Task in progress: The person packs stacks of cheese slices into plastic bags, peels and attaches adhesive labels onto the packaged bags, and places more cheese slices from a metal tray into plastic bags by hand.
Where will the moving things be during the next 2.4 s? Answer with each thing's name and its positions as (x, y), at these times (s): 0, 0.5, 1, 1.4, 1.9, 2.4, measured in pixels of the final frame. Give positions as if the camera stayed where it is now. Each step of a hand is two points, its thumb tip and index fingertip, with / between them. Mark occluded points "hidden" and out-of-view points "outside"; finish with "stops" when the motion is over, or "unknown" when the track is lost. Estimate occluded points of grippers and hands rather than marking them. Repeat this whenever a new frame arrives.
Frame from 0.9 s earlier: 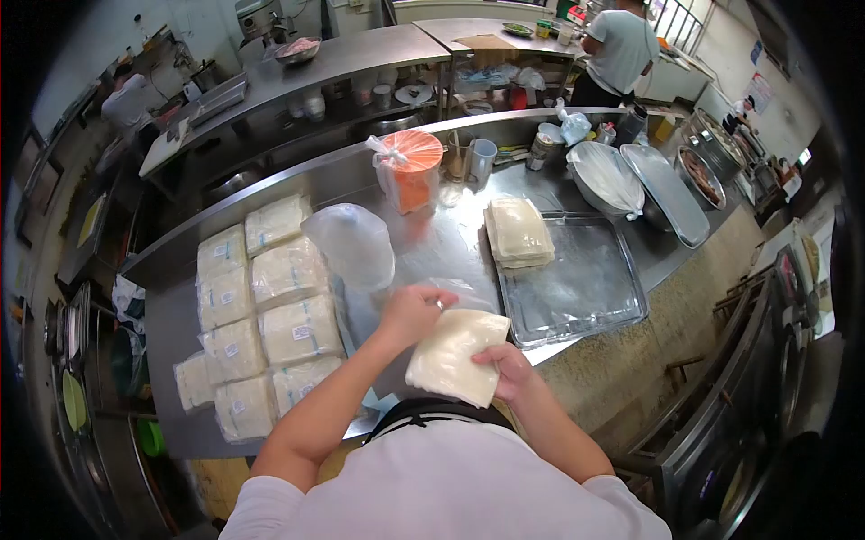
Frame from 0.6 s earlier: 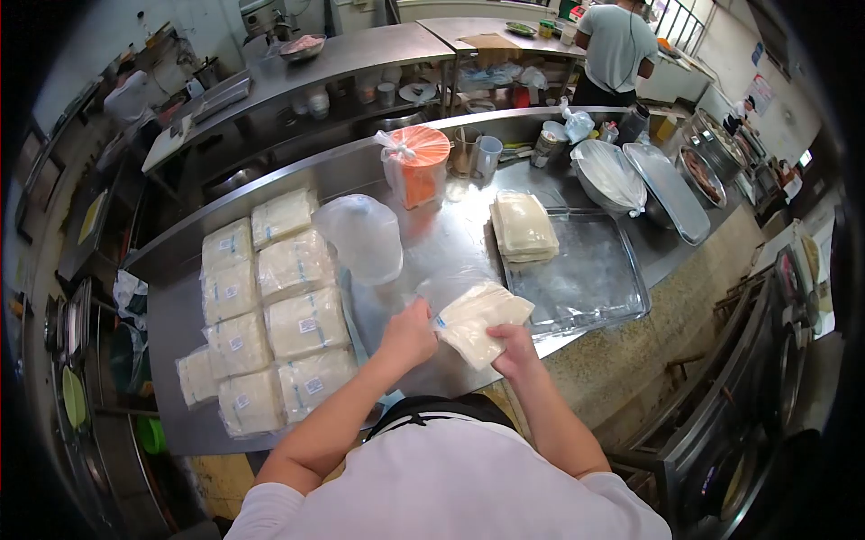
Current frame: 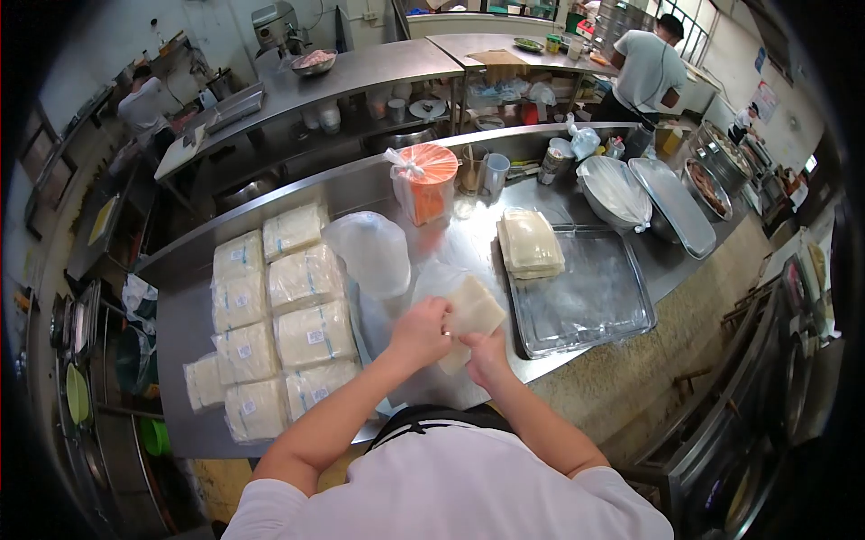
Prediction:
stack of cheese slices: (470, 316) (482, 312) (472, 321) (462, 309) (443, 320) (434, 332)
clear plastic bag: (438, 288) (427, 278) (461, 311) (460, 305) (439, 315) (431, 329)
left hand: (446, 325)/(445, 312) (477, 297)/(476, 285) (467, 339)/(465, 336) (457, 355)/(451, 357) (470, 354)/(464, 352) (495, 345)/(495, 342)
right hand: (460, 337)/(467, 309) (463, 329)/(467, 303) (475, 331)/(468, 315) (466, 316)/(461, 313) (448, 336)/(449, 333) (447, 353)/(445, 347)

